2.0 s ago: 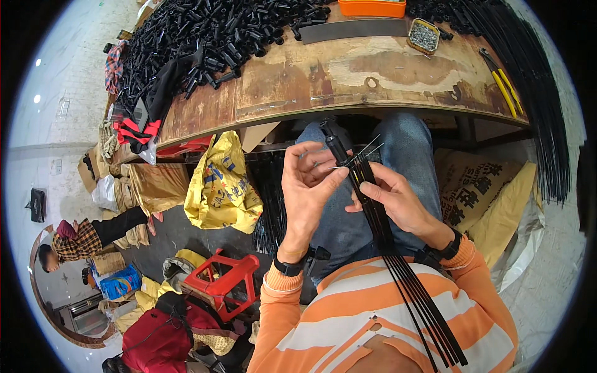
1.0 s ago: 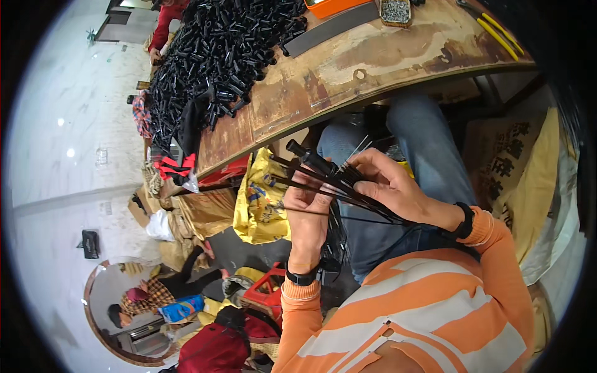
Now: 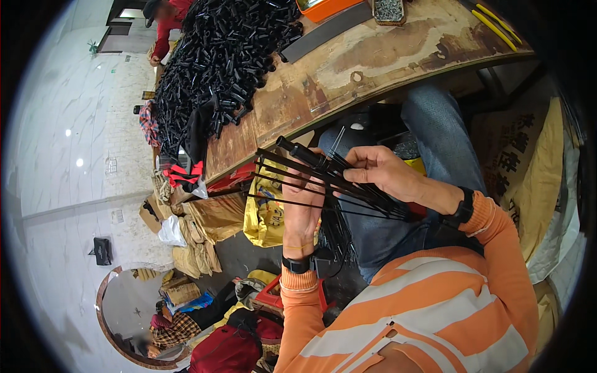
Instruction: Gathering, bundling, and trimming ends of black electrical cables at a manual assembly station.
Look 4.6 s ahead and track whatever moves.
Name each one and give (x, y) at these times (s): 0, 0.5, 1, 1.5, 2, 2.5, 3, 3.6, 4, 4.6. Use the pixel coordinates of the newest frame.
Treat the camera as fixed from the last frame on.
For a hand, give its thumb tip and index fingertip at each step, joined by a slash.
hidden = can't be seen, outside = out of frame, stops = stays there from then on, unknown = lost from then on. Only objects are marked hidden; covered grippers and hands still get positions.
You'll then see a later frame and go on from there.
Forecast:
black rib bundle with plastic hub: (336, 180) (338, 179) (341, 185) (339, 190) (347, 205) (346, 201) (337, 192) (336, 175) (340, 156) (360, 186)
yellow-handled end-cutting pliers: (491, 21) (491, 21) (491, 21) (491, 21) (491, 21) (491, 21) (491, 21) (491, 21) (476, 18) (424, 187)
left hand: (315, 172)/(311, 150) (317, 168)/(313, 150) (326, 172)/(322, 146) (337, 176)/(324, 166) (341, 188)/(338, 172) (350, 178)/(345, 167) (346, 181)/(350, 173) (355, 168)/(367, 163) (361, 158)/(362, 151) (385, 187)/(388, 162)
right hand: (345, 176)/(342, 173) (348, 172)/(343, 172) (354, 181)/(347, 178) (344, 187)/(343, 181) (350, 191)/(353, 183) (357, 179)/(357, 178) (356, 181)/(348, 181) (366, 181)/(353, 178) (474, 28)/(482, 13) (436, 193)/(418, 172)

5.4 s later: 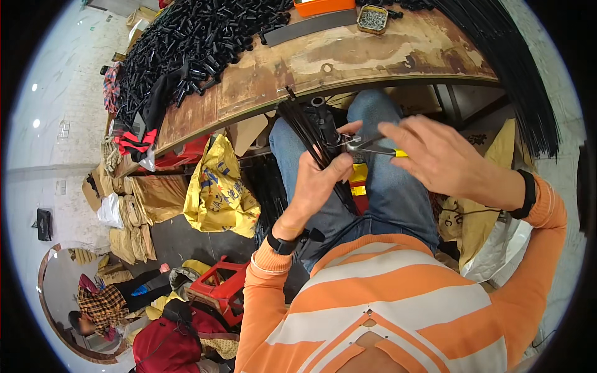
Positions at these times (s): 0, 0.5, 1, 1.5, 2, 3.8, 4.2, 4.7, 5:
black rib bundle with plastic hub: (326, 155) (326, 151) (317, 151) (318, 151) (320, 152) (311, 152) stops
yellow-handled end-cutting pliers: (384, 150) (386, 151) (377, 163) (376, 163) (377, 158) (364, 164) (366, 151) (364, 144) (364, 144)
left hand: (351, 157)/(356, 130) (346, 147)/(355, 126) (336, 152)/(349, 135) (342, 156)/(351, 134) (339, 155)/(347, 146) (325, 155)/(329, 151) (328, 152)/(327, 153) (331, 153)/(331, 150) (334, 152)/(332, 153)
right hand: (401, 159)/(395, 135) (404, 170)/(389, 144) (378, 161)/(388, 181) (388, 179)/(381, 173) (384, 173)/(392, 173) (363, 172)/(357, 171) (387, 157)/(353, 130) (396, 149)/(354, 120) (392, 146)/(359, 119)

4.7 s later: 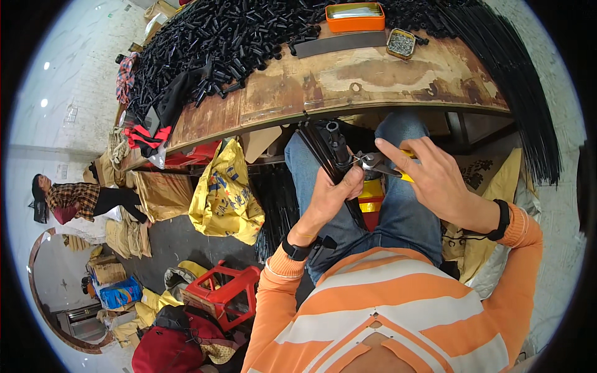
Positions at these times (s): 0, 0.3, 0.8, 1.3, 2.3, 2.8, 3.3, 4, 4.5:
black rib bundle with plastic hub: (337, 168) (341, 168) (341, 168) (339, 160) (316, 163) (308, 171) (312, 171) (327, 172) (324, 170)
yellow-handled end-cutting pliers: (392, 166) (392, 166) (401, 180) (398, 160) (369, 166) (401, 224) (377, 176) (374, 166) (371, 168)
left hand: (359, 171)/(357, 168) (362, 171)/(359, 171) (359, 172)/(361, 167) (358, 162)/(355, 162) (322, 166)/(331, 172) (311, 181)/(326, 179) (325, 177)/(330, 180) (339, 177)/(342, 170) (341, 173)/(342, 168)
right hand: (416, 171)/(383, 142) (413, 169)/(389, 142) (410, 210)/(407, 179) (423, 180)/(410, 146) (371, 173)/(376, 163) (392, 228)/(381, 226) (388, 177)/(366, 150) (388, 167)/(360, 141) (380, 170)/(356, 140)

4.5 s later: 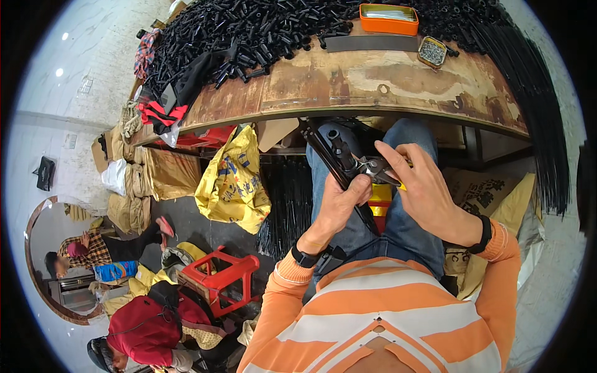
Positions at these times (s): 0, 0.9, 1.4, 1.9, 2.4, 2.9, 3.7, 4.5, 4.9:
black rib bundle with plastic hub: (345, 170) (345, 163) (347, 164) (350, 156) (349, 158) (352, 162) (353, 170) (336, 145) (350, 134)
yellow-handled end-cutting pliers: (392, 173) (404, 150) (404, 157) (403, 151) (408, 156) (412, 171) (410, 174) (412, 155) (426, 58)
left hand: (363, 175)/(363, 170) (359, 160)/(362, 165) (365, 164)/(364, 169) (368, 158)/(364, 151) (369, 157)/(378, 139) (373, 161)/(383, 145) (375, 175)/(382, 157) (343, 138)/(349, 123) (353, 121)/(365, 127)
right hand: (400, 176)/(381, 144) (416, 169)/(399, 127) (420, 180)/(406, 138) (418, 164)/(410, 132) (423, 164)/(414, 134) (422, 181)/(417, 155) (423, 185)/(420, 160) (414, 166)/(419, 157) (443, 62)/(439, 55)

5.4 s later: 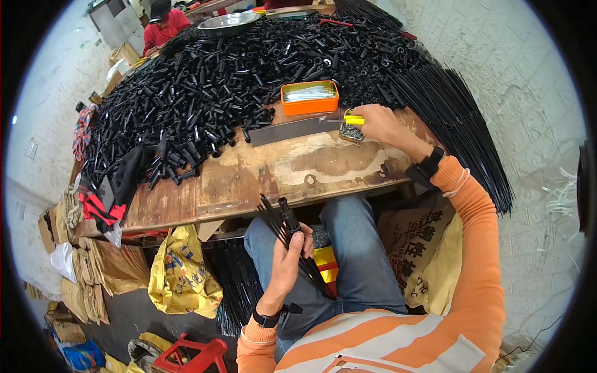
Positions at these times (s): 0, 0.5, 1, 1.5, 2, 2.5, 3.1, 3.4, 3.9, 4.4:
black rib bundle with plastic hub: (295, 241) (304, 263) (307, 262) (310, 256) (310, 273) (319, 272) (311, 269) (309, 269) (300, 273) (301, 250)
yellow-handled end-cutting pliers: (346, 120) (373, 104) (373, 105) (372, 105) (376, 243) (381, 247) (354, 234) (357, 274) (351, 279) (348, 252)
left hand: (299, 232)/(309, 231) (313, 255)/(322, 252) (315, 254)/(325, 250) (317, 251)/(326, 249) (304, 272)/(325, 240) (317, 276)/(336, 242) (306, 270)/(326, 233) (299, 271)/(328, 256) (287, 269)/(316, 255) (295, 244)/(318, 241)
right hand: (361, 120)/(355, 116) (357, 108)/(355, 113) (358, 110)/(356, 112) (358, 114)/(357, 115) (339, 262)/(337, 253) (341, 267)/(342, 256) (335, 257)/(341, 246) (364, 281)/(360, 272) (352, 280)/(370, 284) (354, 259)/(351, 241)

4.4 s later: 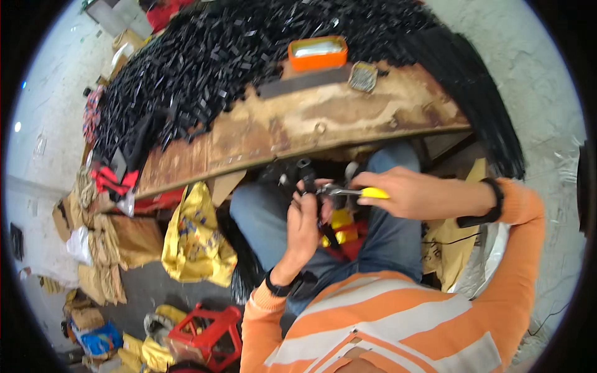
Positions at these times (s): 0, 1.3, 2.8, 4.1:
black rib bundle with plastic hub: (312, 196) (337, 224) (355, 213) (357, 197)
yellow-handled end-cutting pliers: (359, 192) (398, 115) stops
small black plastic cap: hidden hidden (382, 180) (377, 125)
left hand: (306, 188)/(330, 187) (322, 209)/(327, 192) (343, 218)/(345, 206) (361, 192)/(359, 176)
right hand: (366, 204)/(362, 187) (335, 226)/(337, 212) (358, 203)/(360, 189) (380, 131)/(370, 129)

